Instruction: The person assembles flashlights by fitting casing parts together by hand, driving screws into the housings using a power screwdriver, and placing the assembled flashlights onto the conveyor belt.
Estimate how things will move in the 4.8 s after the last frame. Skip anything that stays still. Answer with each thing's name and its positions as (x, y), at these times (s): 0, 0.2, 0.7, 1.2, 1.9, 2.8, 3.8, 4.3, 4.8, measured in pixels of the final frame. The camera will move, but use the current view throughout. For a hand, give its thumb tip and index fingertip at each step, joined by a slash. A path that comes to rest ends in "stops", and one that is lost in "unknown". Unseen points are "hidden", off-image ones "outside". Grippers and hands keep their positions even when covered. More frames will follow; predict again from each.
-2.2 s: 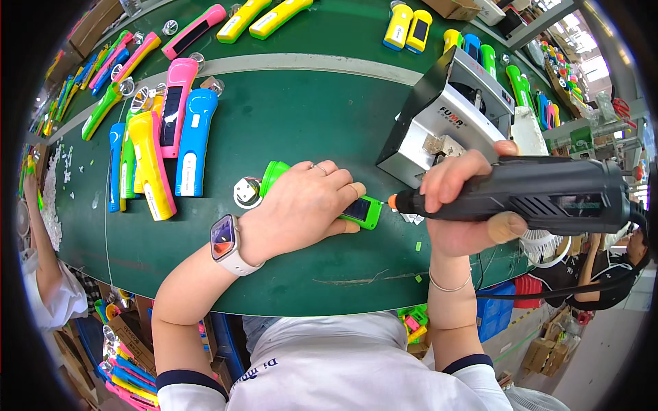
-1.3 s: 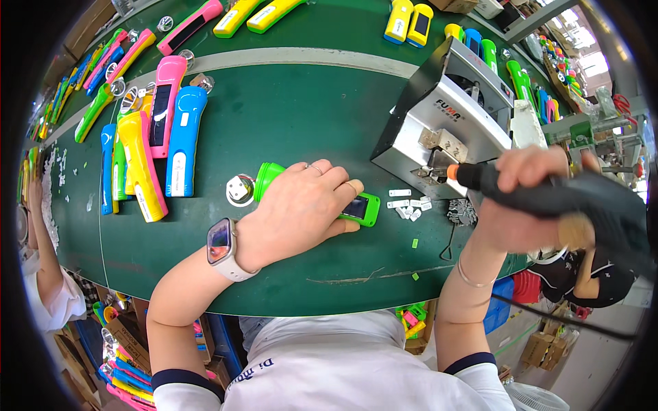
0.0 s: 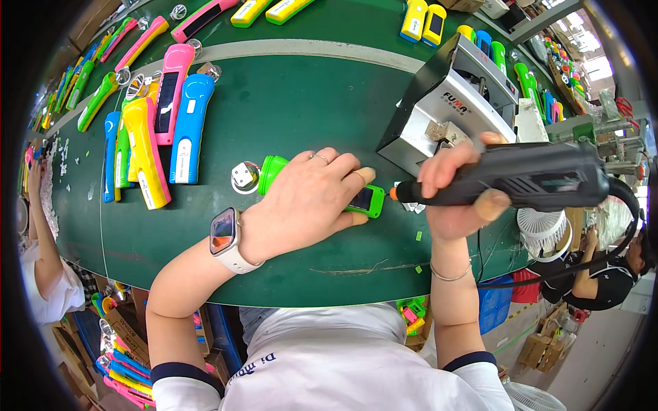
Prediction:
black power screwdriver: (509, 180) (535, 210) (534, 235) (532, 244) (504, 233) (530, 220) (539, 221) (588, 195) (539, 205)
green and yellow flashlight: (323, 189) (318, 188) (317, 188) (316, 188) (323, 191) (314, 219) (393, 12) stops
green and yellow flashlight: (288, 8) (288, 8) (288, 8) (288, 8) (288, 8) (288, 8) (288, 8) (326, 131) (312, 197)
left hand: (352, 217)/(363, 179) (375, 220)/(385, 192) (372, 213)/(373, 205) (370, 215)/(367, 208) (345, 217)/(358, 182) (314, 242)/(314, 207) (330, 32)/(320, 2) (371, 186)/(401, 148) (351, 226)/(358, 195)
right hand: (504, 203)/(476, 121) (562, 257)/(537, 142) (566, 298)/(558, 157) (553, 325)/(557, 170) (485, 294)/(476, 168) (554, 265)/(530, 156) (533, 250)/(516, 167) (600, 255)/(578, 122) (561, 270)/(533, 129)

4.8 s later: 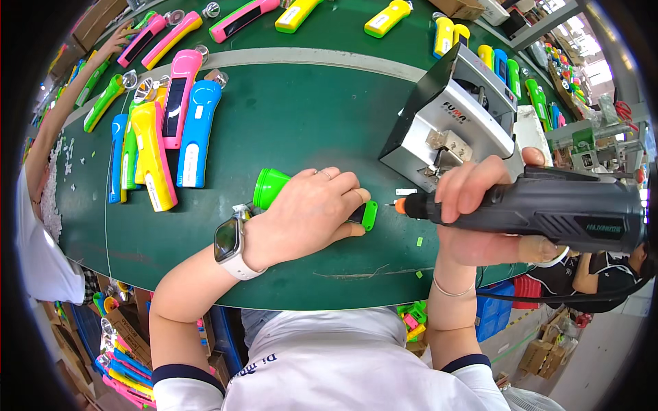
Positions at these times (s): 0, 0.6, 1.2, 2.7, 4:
black power screwdriver: (535, 209) (515, 213) (490, 203) (566, 152) (520, 229)
green and yellow flashlight: (317, 202) (316, 205) (318, 204) (341, 187) (326, 198)
left hand: (354, 232)/(361, 201) (354, 232)/(360, 202) (355, 231)/(364, 200) (482, 96)/(481, 90) (324, 200)/(330, 173)
right hand: (558, 271)/(528, 136) (545, 294)/(522, 137) (503, 274)/(461, 136) (582, 167)/(543, 102) (537, 301)/(527, 158)

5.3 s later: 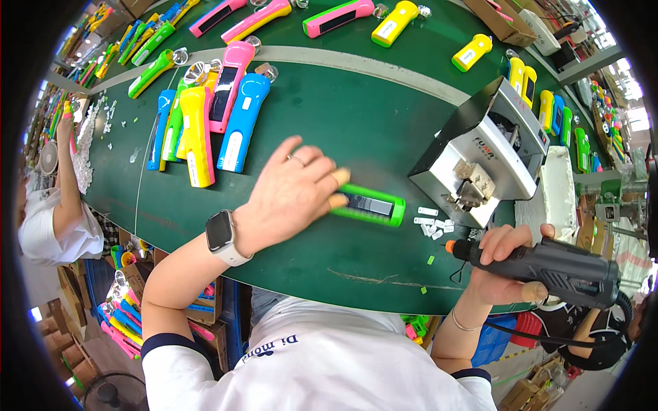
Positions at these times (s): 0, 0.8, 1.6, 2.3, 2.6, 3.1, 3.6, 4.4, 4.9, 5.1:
black power screwdriver: (540, 267) (554, 279) (574, 193) (508, 219) (556, 279) (533, 244) (508, 211) (544, 267) (549, 255) (542, 265)
green and yellow flashlight: (347, 200) (484, 54) stops
green and yellow flashlight: (395, 23) (408, 11) (353, 191) (353, 189) (359, 180) (363, 177) (362, 176) (363, 167) (375, 160) (416, 86)
left hand: (335, 220)/(345, 186) (402, 45)/(397, 13) (378, 230)/(400, 195) (377, 229)/(396, 201) (364, 210)/(384, 180) (370, 198)/(383, 166) (370, 198)/(383, 166) (354, 175)/(365, 139) (358, 172)/(374, 148) (399, 79)/(426, 61)
right hand: (546, 307)/(548, 216) (544, 309)/(553, 235) (593, 209)/(567, 143) (489, 272)/(480, 162) (545, 343)/(592, 222) (553, 292)/(558, 179) (494, 240)/(484, 146) (558, 294)/(559, 214) (555, 283)/(555, 205) (539, 294)/(546, 217)

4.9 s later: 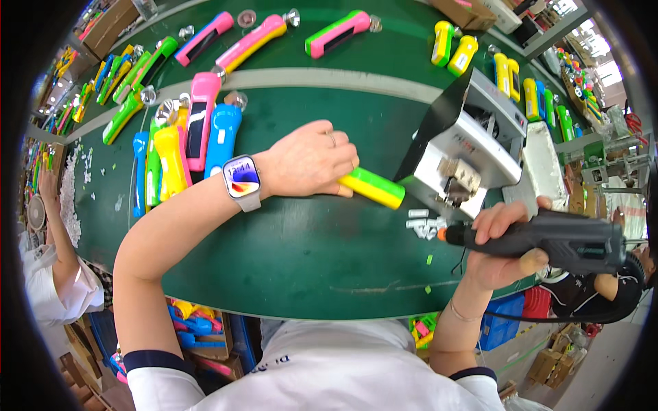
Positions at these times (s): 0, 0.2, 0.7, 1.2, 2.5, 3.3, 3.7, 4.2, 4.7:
black power screwdriver: (540, 238) (528, 248) (566, 244) (538, 220) (552, 206) (511, 239) (546, 253) (534, 236) (582, 241)
green and yellow flashlight: (355, 179) (383, 98) (389, 50) stops
pink and green flashlight: (337, 34) (337, 34) (330, 100) (335, 214) (335, 214) (339, 207) (334, 234) (330, 243) (323, 241)
left hand: (340, 192)/(351, 165) (365, 91)/(389, 68) (375, 115)/(386, 78) (364, 246)/(374, 214) (372, 221)/(368, 211) (366, 231)/(374, 199) (322, 247)/(330, 208) (321, 259)/(319, 229) (315, 253)/(314, 224)
right hand: (550, 264)/(538, 188) (536, 278)/(531, 201) (574, 317)/(590, 184) (556, 290)/(535, 163) (582, 257)/(550, 148) (479, 295)/(453, 180) (550, 319)/(546, 204) (530, 296)/(521, 191) (340, 254)/(345, 224)

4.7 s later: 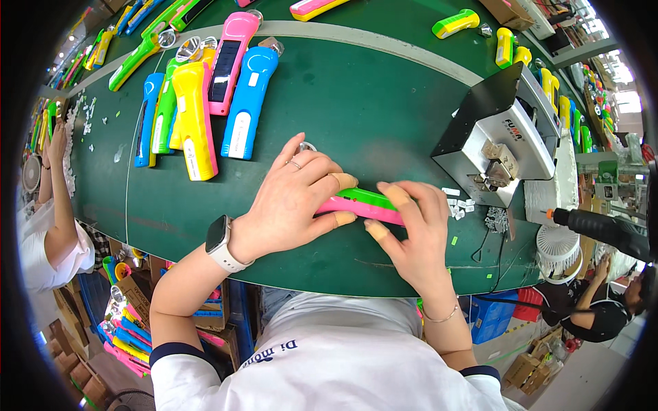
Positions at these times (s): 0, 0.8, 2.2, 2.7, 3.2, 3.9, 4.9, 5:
black power screwdriver: (607, 230) (607, 230) (607, 230) (601, 241) (591, 167) (542, 217) (547, 213) (543, 211)
pink and green flashlight: (360, 203) (356, 202) (424, 39) (477, 31) stops
yellow and pink flashlight: (318, 6) (318, 6) (318, 6) outside (372, 177) (373, 182) (387, 163) (386, 162)
left hand: (345, 217)/(350, 184) (349, 216)/(353, 187) (380, 33)/(403, 13) outside (406, 205)/(414, 178) (401, 215)/(415, 186) (394, 186)/(405, 150) (393, 186)/(403, 150)
right hand: (374, 221)/(386, 188) (373, 219)/(386, 188) (491, 223)/(533, 211) (602, 255)/(613, 193) (592, 156)/(582, 124) (517, 246)/(512, 157) (539, 216)/(540, 152) (521, 223)/(523, 146)

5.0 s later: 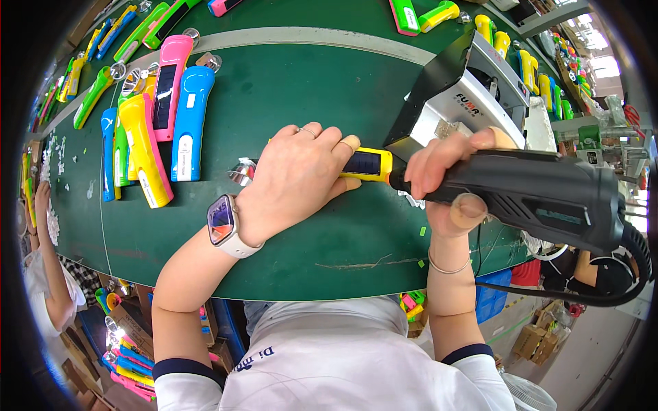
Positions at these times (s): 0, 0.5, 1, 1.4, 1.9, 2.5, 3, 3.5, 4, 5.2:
black power screwdriver: (514, 188) (546, 232) (546, 204) (572, 191) (572, 191) (572, 191) (572, 191) (576, 204) (555, 171) (556, 174)
yellow and pink flashlight: (334, 161) (322, 204) (318, 199) (324, 204) (320, 195) (318, 185) outside stops
pink and blue flashlight: (226, 5) (226, 5) (226, 5) (226, 5) (226, 5) (226, 5) outside (311, 118) (319, 191) (323, 170)
left hand: (345, 184)/(350, 146) (310, 221)/(316, 178) (310, 220)/(313, 183) (310, 222)/(315, 187) (306, 215)/(313, 177) (310, 206)/(309, 171) (269, 8)/outside (354, 159)/(384, 99) (355, 224)/(362, 185) (339, 189)/(343, 151)
right hand: (472, 212)/(470, 121) (567, 310)/(575, 174) (545, 252)/(551, 191) (340, 217)/(348, 186) (373, 168)/(357, 164) (339, 205)/(334, 172) (570, 233)/(592, 230) (601, 229)/(595, 151) (579, 175)/(551, 104) (585, 187)/(556, 110)

